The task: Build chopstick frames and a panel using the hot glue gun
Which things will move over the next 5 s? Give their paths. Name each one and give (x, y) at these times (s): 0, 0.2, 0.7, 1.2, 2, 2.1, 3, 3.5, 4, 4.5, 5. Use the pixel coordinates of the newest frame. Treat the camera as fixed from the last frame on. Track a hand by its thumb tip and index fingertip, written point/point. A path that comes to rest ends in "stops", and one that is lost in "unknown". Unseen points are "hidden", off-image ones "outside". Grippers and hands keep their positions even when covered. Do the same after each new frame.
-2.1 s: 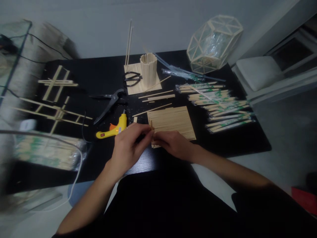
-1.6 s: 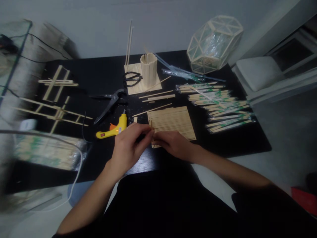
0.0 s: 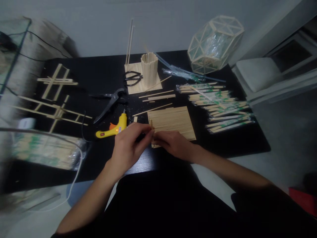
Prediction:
left hand: (151, 132)/(152, 132) (151, 132)/(152, 132) (151, 133)/(152, 132) (151, 132)/(152, 132) (151, 133)/(152, 132) (151, 133)/(152, 132) (151, 132)/(152, 132) (151, 132)/(152, 131) (152, 131)/(152, 131) (144, 130)/(146, 128) (130, 115)/(132, 114)
right hand: (153, 142)/(151, 143) (153, 141)/(152, 143) (152, 142)/(152, 143) (153, 142)/(152, 144) (153, 143)/(154, 146) (153, 143)/(154, 145) (153, 143)/(154, 145) (153, 143)/(153, 145) (153, 143)/(153, 145) (153, 149)/(153, 142) (159, 135)/(156, 119)

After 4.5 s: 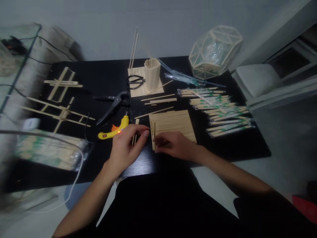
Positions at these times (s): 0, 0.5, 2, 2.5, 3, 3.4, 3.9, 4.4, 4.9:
flat chopstick panel: (172, 129) (171, 130) (172, 131) (173, 135) (173, 138) (175, 140) (174, 140) (175, 140) (172, 137)
left hand: (146, 133)/(148, 130) (133, 117)/(135, 116) (133, 112)/(128, 121) stops
right hand: (155, 152)/(155, 145) (160, 138)/(158, 121) (164, 133)/(163, 114) (165, 132)/(170, 116) (166, 131)/(175, 116) (174, 124)/(182, 120) (166, 155)/(160, 138) (165, 142)/(161, 132) (162, 137)/(160, 126)

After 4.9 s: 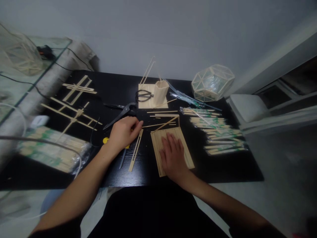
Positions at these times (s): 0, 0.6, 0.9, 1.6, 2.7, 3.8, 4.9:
single wooden chopstick: (158, 125) (158, 125) (158, 125) (158, 125) (158, 125) (176, 107) (201, 82)
left hand: (142, 122)/(136, 130) (142, 123)/(136, 130) (142, 123)/(136, 130) (139, 121)/(137, 124) (140, 124)/(141, 123) (122, 114)/(120, 108) (119, 119)/(113, 110)
right hand: (162, 149)/(161, 138) (159, 147)/(159, 135) (155, 148)/(157, 136) (186, 110)/(187, 115) (175, 122)/(174, 122) (183, 113)/(184, 115) (192, 110)/(193, 109)

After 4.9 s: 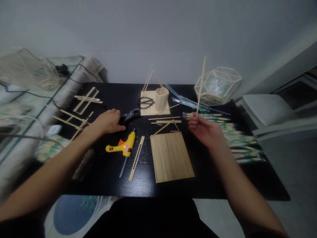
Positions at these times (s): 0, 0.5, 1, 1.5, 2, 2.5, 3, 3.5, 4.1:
single wooden chopstick: (201, 87) (206, 88) (205, 88) (209, 86) (258, 107) (197, 189) (159, 139) (147, 128) hidden
large black cutting pliers: (127, 118) (123, 120) (119, 146) (120, 128) (121, 109) (135, 124) (139, 128) stops
yellow hot glue gun: (123, 147) (123, 147) (126, 143) (124, 122) (119, 120) stops
left hand: (123, 126)/(118, 117) (118, 130)/(115, 128) (110, 151)/(113, 149) (113, 134)/(114, 132) (124, 119)/(120, 120) (135, 129)/(131, 130) (133, 134)/(136, 129) (131, 135)/(134, 127) (134, 135)/(136, 128)
right hand: (194, 116)/(195, 115) (195, 116)/(197, 115) (196, 116)/(197, 115) (197, 115)/(199, 116) (200, 122)/(203, 126) (181, 146)/(177, 144) (152, 139)/(152, 136) (144, 131)/(143, 131) (144, 131)/(144, 130)

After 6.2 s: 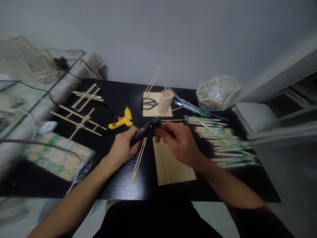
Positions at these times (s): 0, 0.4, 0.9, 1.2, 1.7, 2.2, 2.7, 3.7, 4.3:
single wooden chopstick: (154, 133) (154, 132) (156, 131) (156, 131) (159, 128) hidden hidden hidden (188, 132)
large black cutting pliers: (146, 130) (145, 132) (146, 131) (144, 127) (144, 127) (146, 129) (147, 129) (146, 130) (137, 120)
left hand: (140, 137)/(136, 140) (139, 138)/(142, 134) (140, 139)/(137, 141) (147, 137)/(140, 144) (143, 135)/(143, 130) (137, 137)/(138, 128) (136, 137)/(137, 128) (134, 135)/(134, 128) (142, 128)/(137, 135)
right hand: (153, 129)/(156, 141) (154, 131)/(158, 145) (155, 130)/(157, 143) (157, 129)/(154, 140) (158, 125)/(155, 135) (157, 127)/(161, 141) (158, 128)/(161, 141) (159, 131)/(161, 143) (189, 119)/(184, 124)

